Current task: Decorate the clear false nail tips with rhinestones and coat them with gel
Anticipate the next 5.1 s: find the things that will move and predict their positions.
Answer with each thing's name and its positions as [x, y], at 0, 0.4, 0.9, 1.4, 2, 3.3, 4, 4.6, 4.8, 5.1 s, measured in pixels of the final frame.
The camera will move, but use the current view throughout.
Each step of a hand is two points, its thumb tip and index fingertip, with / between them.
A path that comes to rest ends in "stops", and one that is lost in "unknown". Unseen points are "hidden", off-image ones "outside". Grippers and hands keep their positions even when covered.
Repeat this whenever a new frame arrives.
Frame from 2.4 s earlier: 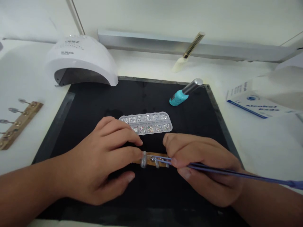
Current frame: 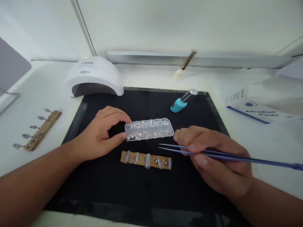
blue-purple tweezers: [232, 157] [187, 129] [171, 133] [167, 134] [167, 136] [164, 137] [165, 138] [166, 132] [166, 133] [167, 134]
left hand: [125, 130]/[130, 124] [128, 125]/[132, 126] [128, 126]/[133, 127] [129, 125]/[134, 126] [129, 125]/[134, 127] [129, 125]/[134, 126] [128, 125]/[133, 126] [121, 129]/[132, 131] [117, 135]/[125, 143] [121, 134]/[126, 146]
right hand: [197, 157]/[191, 154] [157, 136]/[152, 140] [147, 136]/[145, 141] [148, 138]/[142, 139] [150, 138]/[144, 142] [146, 137]/[142, 141] [147, 140]/[143, 142] [148, 137]/[143, 139] [149, 138]/[145, 141] [147, 138]/[145, 142]

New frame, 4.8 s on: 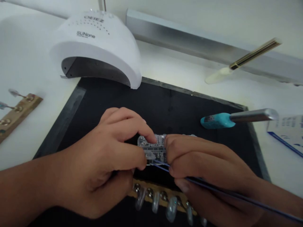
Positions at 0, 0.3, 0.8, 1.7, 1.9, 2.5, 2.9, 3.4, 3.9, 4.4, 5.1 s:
blue-purple tweezers: [227, 194] [229, 198] [228, 202] [225, 195] [254, 193] hidden hidden hidden hidden hidden hidden
red rhinestone: hidden hidden hidden hidden [149, 163] outside outside hidden hidden hidden hidden
left hand: [125, 159]/[137, 176] [131, 158]/[136, 177] [130, 164]/[153, 164] [134, 165]/[144, 164] [132, 161]/[141, 165] [140, 188]/[156, 193] [151, 221]/[174, 223] outside/[177, 225] [147, 226]/outside [150, 224]/[176, 226] [148, 222]/[178, 226]
right hand: [179, 179]/[177, 191] [177, 179]/[175, 189] [184, 183]/[183, 199] [182, 179]/[184, 193] [191, 183]/[195, 197] unknown

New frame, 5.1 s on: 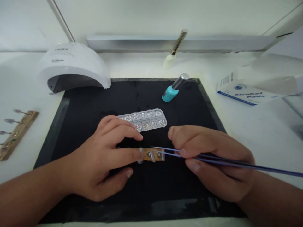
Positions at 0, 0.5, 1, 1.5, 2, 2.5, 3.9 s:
blue-purple tweezers: [230, 163] [232, 161] [233, 160] [233, 160] [232, 160] [238, 161] [235, 160]
left hand: [127, 164]/[145, 158] [127, 163]/[144, 159] [126, 163]/[145, 157] [126, 163]/[144, 159] [131, 158]/[145, 157] [135, 158]/[143, 158] [136, 158]/[140, 157]
right hand: [185, 161]/[184, 167] [185, 157]/[183, 162] stops

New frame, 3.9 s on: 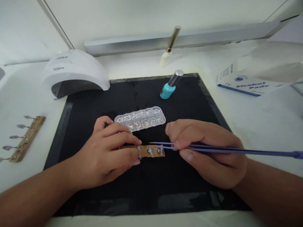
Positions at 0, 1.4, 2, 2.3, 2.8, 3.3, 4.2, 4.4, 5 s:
blue-purple tweezers: [227, 150] [229, 149] [240, 142] hidden [174, 109] [172, 106] [161, 96] [162, 102] [157, 116]
left hand: [137, 155]/[140, 154] [130, 161]/[137, 156] [118, 128]/[121, 123] [118, 121]/[121, 122] [116, 123]/[124, 120] [113, 124]/[125, 124] [115, 123]/[123, 123] stops
right hand: [178, 150]/[176, 155] [180, 149]/[178, 154] [182, 144]/[177, 144] [195, 153]/[183, 156] [141, 123]/[137, 128] [146, 119]/[147, 126] [146, 113]/[147, 115] [144, 117]/[142, 120] [137, 124]/[131, 127]

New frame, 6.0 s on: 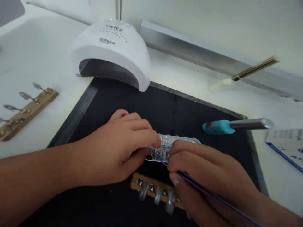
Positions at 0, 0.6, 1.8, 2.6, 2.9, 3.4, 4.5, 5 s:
blue-purple tweezers: [218, 199] [210, 202] [220, 202] [206, 207] [206, 208] [225, 198] [226, 214] [232, 208]
right hand: [176, 173]/[173, 185] [172, 170]/[175, 188] [177, 170]/[170, 177] [173, 176]/[163, 185] [170, 176]/[164, 189] [169, 159]/[161, 173] [174, 170]/[162, 176] [173, 168]/[162, 175]

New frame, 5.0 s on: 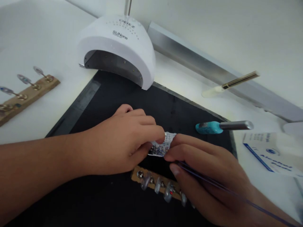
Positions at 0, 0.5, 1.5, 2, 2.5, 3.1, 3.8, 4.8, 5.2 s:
blue-purple tweezers: [227, 191] [228, 186] hidden hidden outside outside outside outside outside
gold rhinestone: hidden hidden [209, 217] outside [178, 217] [181, 217] hidden hidden hidden
left hand: [144, 139]/[152, 148] [144, 139]/[153, 148] [143, 143]/[153, 146] [156, 184]/[172, 194] [147, 198]/[161, 213] [147, 198]/[159, 214] [147, 196]/[167, 213] [149, 199]/[164, 215] [153, 202]/[167, 212]

